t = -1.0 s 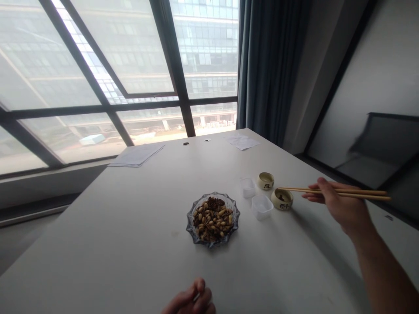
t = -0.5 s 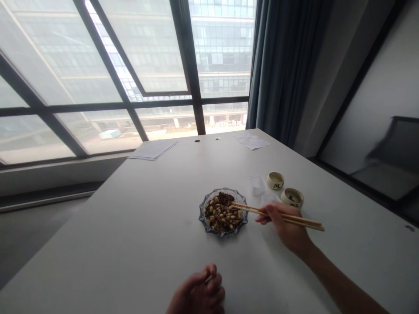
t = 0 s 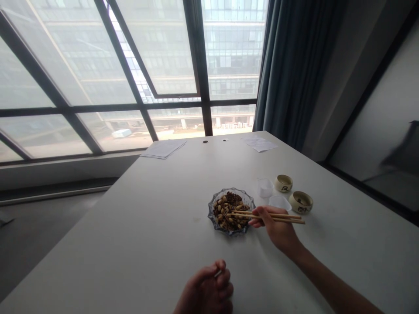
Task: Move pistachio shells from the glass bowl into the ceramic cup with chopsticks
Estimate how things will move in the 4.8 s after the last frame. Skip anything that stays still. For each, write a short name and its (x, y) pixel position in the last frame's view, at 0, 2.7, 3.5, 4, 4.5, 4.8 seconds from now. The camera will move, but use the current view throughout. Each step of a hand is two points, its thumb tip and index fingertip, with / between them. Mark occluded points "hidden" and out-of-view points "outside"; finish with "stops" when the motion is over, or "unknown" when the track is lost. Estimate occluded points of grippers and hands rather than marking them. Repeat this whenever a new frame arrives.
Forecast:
pair of wooden chopsticks: (268, 216) (343, 204) (279, 222) (281, 219) (277, 215) (278, 216)
right hand: (257, 207)/(252, 214) (318, 194)/(318, 198) (266, 214)/(261, 224) (266, 211)/(263, 222) (263, 206)/(259, 216) (264, 206)/(261, 213)

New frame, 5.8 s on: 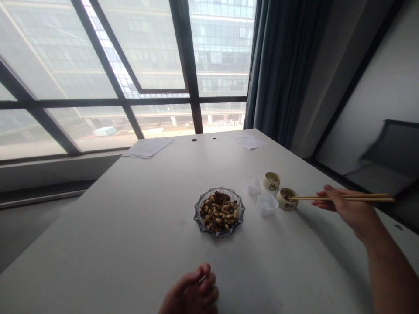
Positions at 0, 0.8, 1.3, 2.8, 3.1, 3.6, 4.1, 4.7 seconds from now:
pair of wooden chopsticks: (342, 198) (262, 215) (258, 216) (263, 216) (266, 214) (318, 201) (334, 200) (328, 199)
small dark shell piece: hidden hidden hidden hidden hidden (255, 186) (285, 197) hidden
right hand: (321, 185)/(321, 192) (247, 208)/(249, 223) (244, 209)/(247, 226) (248, 207)/(246, 217) (251, 204)/(249, 211) (298, 186)/(292, 191) (312, 187)/(313, 195) (306, 187)/(305, 193)

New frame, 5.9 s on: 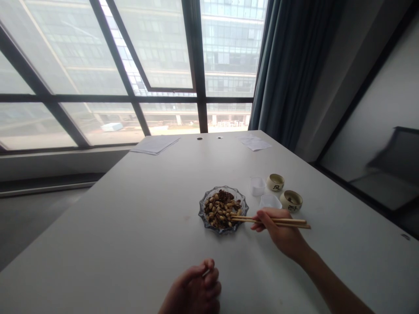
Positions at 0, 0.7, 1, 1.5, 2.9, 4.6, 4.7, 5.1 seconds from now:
pair of wooden chopsticks: (271, 222) (270, 220) (268, 220) (272, 217) (321, 205) (343, 211) (352, 216) (359, 230)
right hand: (257, 212)/(252, 221) (258, 210)/(253, 219) (258, 209)/(252, 219) (264, 204)/(258, 214) (307, 190)/(299, 195) (338, 193)/(325, 200) (350, 201)/(336, 206) (350, 212)/(339, 217)

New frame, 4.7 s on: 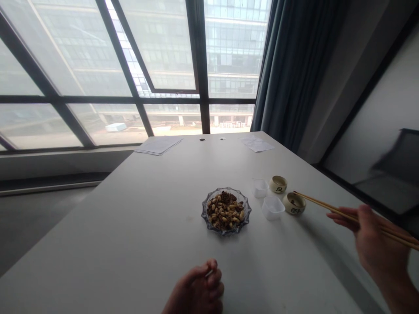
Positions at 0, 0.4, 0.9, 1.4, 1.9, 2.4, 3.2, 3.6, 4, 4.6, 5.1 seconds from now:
pair of wooden chopsticks: (357, 220) (365, 235) (290, 219) (278, 214) (270, 217) (268, 219) (353, 223) (356, 229) (354, 228) (344, 226) (268, 210)
small dark shell piece: hidden hidden hidden hidden hidden hidden (295, 194) (295, 202) hidden hidden hidden
right hand: (355, 204)/(341, 210) (355, 216)/(344, 221) (272, 209)/(268, 221) (259, 205)/(261, 222) (252, 211)/(259, 228) (253, 211)/(257, 229) (344, 207)/(333, 210) (340, 211)/(334, 215) (346, 212)/(339, 218) (321, 206)/(313, 209) (253, 203)/(257, 219)

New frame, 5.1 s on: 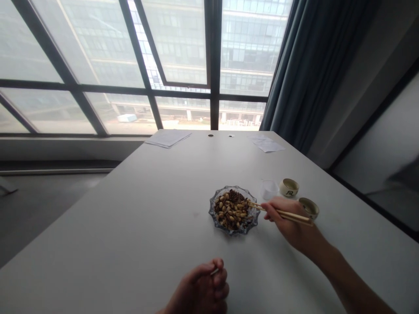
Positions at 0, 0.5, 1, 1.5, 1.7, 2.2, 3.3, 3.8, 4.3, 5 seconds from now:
pair of wooden chopsticks: (280, 214) (284, 216) (279, 219) (276, 221) (277, 221) (353, 221) (364, 238) (277, 220) (273, 226) (351, 227)
right hand: (264, 205)/(267, 222) (265, 206)/(267, 222) (261, 209)/(263, 228) (258, 211)/(260, 231) (259, 211)/(258, 227) (333, 200)/(323, 205) (345, 216)/(332, 219) (257, 209)/(261, 231) (253, 213)/(257, 234) (337, 206)/(324, 209)

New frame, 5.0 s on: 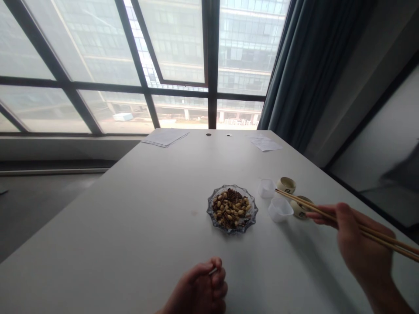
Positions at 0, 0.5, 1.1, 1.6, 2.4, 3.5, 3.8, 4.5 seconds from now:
pair of wooden chopsticks: (347, 224) (369, 247) (355, 234) (274, 209) (280, 218) (288, 216) (278, 217) (279, 222)
right hand: (333, 204)/(320, 206) (359, 228)/(349, 231) (333, 212)/(323, 215) (257, 203)/(260, 218) (262, 210)/(264, 228) (270, 206)/(268, 220) (258, 211)/(264, 229) (261, 213)/(264, 229)

